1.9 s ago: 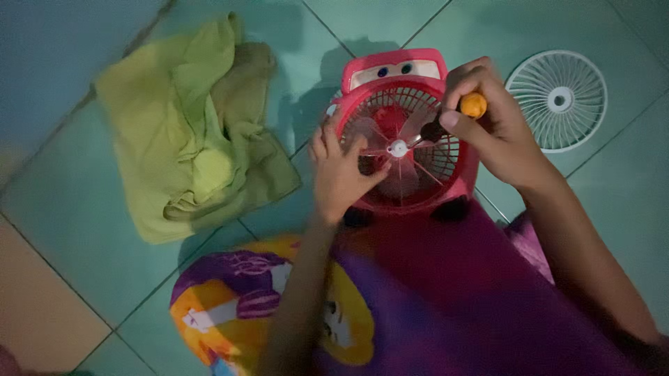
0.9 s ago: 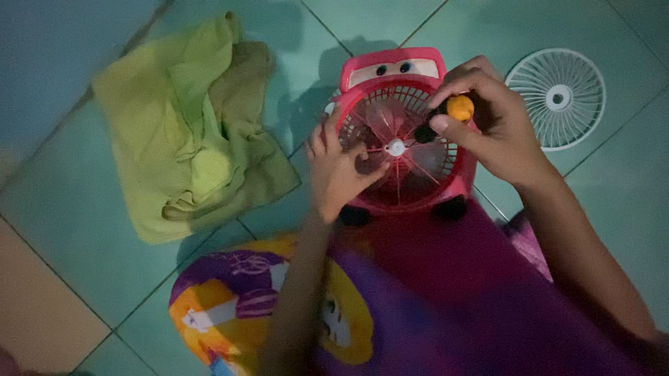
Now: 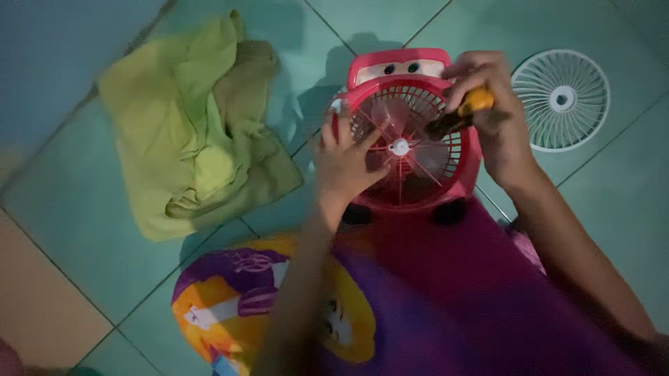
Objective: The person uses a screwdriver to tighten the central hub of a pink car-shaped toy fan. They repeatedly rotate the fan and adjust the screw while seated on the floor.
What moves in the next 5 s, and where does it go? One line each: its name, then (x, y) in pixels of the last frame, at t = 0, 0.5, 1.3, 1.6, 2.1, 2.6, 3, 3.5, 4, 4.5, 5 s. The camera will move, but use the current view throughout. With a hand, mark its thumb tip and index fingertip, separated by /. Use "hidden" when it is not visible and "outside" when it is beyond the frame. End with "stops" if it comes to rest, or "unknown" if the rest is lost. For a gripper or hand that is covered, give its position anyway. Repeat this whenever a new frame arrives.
black screwdriver with orange cap: (447, 122) (429, 132) (431, 130) (432, 131) (440, 130) (432, 130) (445, 127) (446, 127) (434, 118) (435, 118) (436, 112)
left hand: (388, 168)/(385, 124) (392, 165)/(378, 126) (386, 163)/(369, 136) (389, 166)/(381, 131) (386, 164)/(362, 139) (389, 165)/(373, 132) (385, 169)/(383, 136) (376, 175)/(372, 138) (387, 161)/(364, 142) (385, 163)/(363, 149) (388, 135)/(369, 132)
right hand: (488, 111)/(457, 106) (423, 143)/(422, 119) (431, 135)/(428, 113) (429, 136)/(427, 116) (444, 133)/(443, 122) (440, 134)/(447, 101) (446, 114)/(450, 116) (450, 115)/(451, 112) (449, 111)/(444, 87) (453, 111)/(447, 93) (456, 107)/(452, 86)

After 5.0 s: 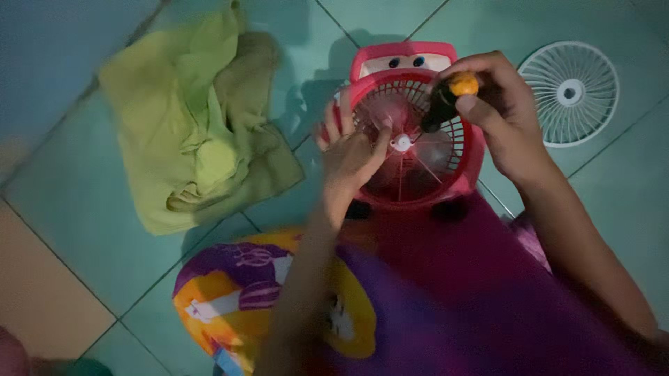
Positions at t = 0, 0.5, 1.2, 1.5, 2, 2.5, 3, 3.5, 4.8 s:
black screwdriver with orange cap: (442, 107) (445, 109) (451, 106) (451, 129) (446, 132) (434, 130) (441, 116) (449, 131) (423, 140)
left hand: (391, 129)/(371, 126) (371, 133)/(373, 135) (404, 165)/(380, 126) (399, 165)/(378, 139) (377, 159)/(364, 150) (364, 157)/(362, 151) (360, 156)/(355, 154) (364, 155)/(345, 153) (371, 156)/(352, 163)
right hand: (463, 101)/(459, 80) (466, 96)/(457, 77) (474, 93)/(459, 74) (444, 120)/(450, 112) (480, 125)/(453, 119) (434, 140)/(433, 109) (457, 117)/(451, 92) (442, 136)/(449, 120) (428, 157)/(421, 121)

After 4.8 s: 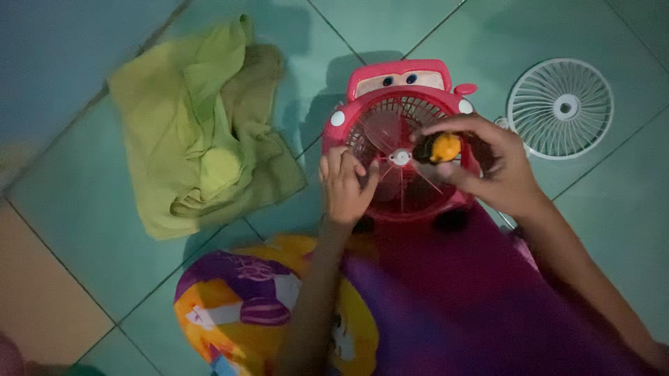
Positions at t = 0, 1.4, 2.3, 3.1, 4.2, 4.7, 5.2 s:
black screwdriver with orange cap: (431, 150) (440, 140) (448, 154) (423, 152) (431, 144) (432, 151) (438, 160)
left hand: (376, 163)/(358, 170) (352, 158)/(317, 136) (341, 162)/(324, 137) (344, 162)/(319, 135) (342, 162)/(328, 136) (342, 159)/(318, 138) (342, 157)/(323, 136)
right hand: (435, 167)/(429, 132) (460, 141)/(446, 125) (442, 152)/(482, 127) (438, 163)/(440, 125) (435, 138)/(442, 118) (431, 164)/(451, 121) (426, 178)/(432, 148)

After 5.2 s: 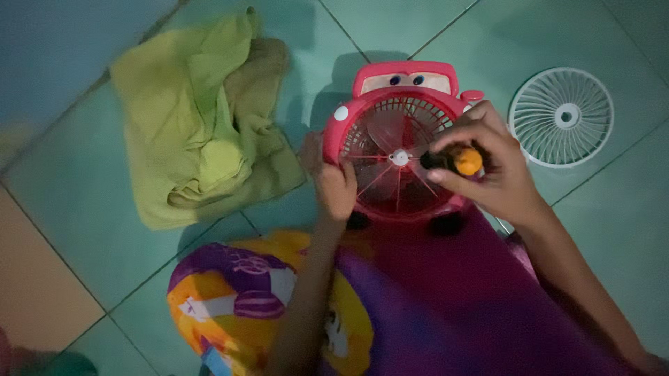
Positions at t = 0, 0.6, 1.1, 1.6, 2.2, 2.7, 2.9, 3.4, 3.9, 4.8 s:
black screwdriver with orange cap: (443, 160) (447, 158) (435, 149) (449, 142) (448, 143) (440, 139) (450, 147) (436, 151) (444, 144) (453, 130)
left hand: (345, 155)/(328, 132) (344, 156)/(319, 135) (345, 158)/(328, 133) (347, 160)/(327, 132) (343, 161)/(327, 140) (343, 164)/(320, 137) (347, 161)/(326, 137) (349, 158)/(325, 143) (344, 159)/(324, 139) (372, 159)/(348, 135)
right hand: (431, 177)/(438, 147) (444, 165)/(467, 132) (411, 150)/(425, 143) (467, 141)/(452, 136) (496, 134)/(453, 130) (451, 144)/(455, 112) (465, 140)/(451, 138) (434, 164)/(473, 133) (439, 150)/(441, 124) (450, 103)/(462, 106)

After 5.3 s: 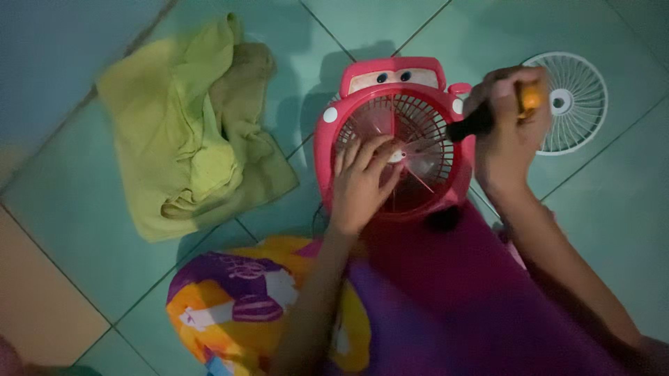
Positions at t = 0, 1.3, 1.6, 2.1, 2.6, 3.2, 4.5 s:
pink car-shaped toy fan: (394, 146) (395, 146) (394, 147) (387, 145) (386, 144) (390, 139) (401, 97)
black screwdriver with orange cap: (479, 120) (529, 126) (567, 126) (476, 154) hidden hidden hidden
left hand: (399, 168)/(394, 143) (375, 141)/(362, 144) (329, 137)/(316, 129) (334, 144)/(316, 132) (333, 144)/(315, 131) (337, 138)/(313, 119) (358, 131)/(384, 126)
right hand: (501, 84)/(502, 93) (580, 92)/(562, 101) (605, 83)/(596, 92) (465, 144)/(477, 127) (441, 143)/(445, 103) (443, 134)/(454, 113) (441, 127)/(441, 114)

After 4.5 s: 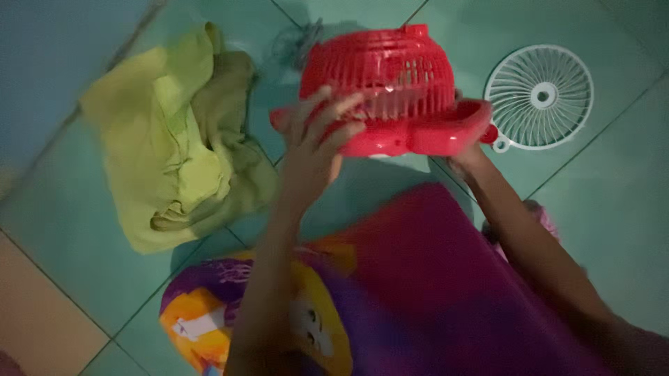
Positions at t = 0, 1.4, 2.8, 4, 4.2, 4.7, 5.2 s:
pink car-shaped toy fan: (380, 99) (356, 119) (337, 78) (328, 66) (349, 64) (348, 70) (361, 73)
left hand: (338, 133)/(358, 125) (310, 140)/(301, 115) (278, 89)/(265, 76) (273, 91)/(255, 85) (301, 87)/(266, 81) (294, 84)/(265, 72) (312, 89)/(284, 79)
right hand: (425, 127)/(425, 115) (380, 136)/(385, 86) (420, 24)/(409, 29) (395, 84)/(415, 45) (411, 87)/(431, 48) (406, 99)/(421, 68) (375, 117)/(386, 91)

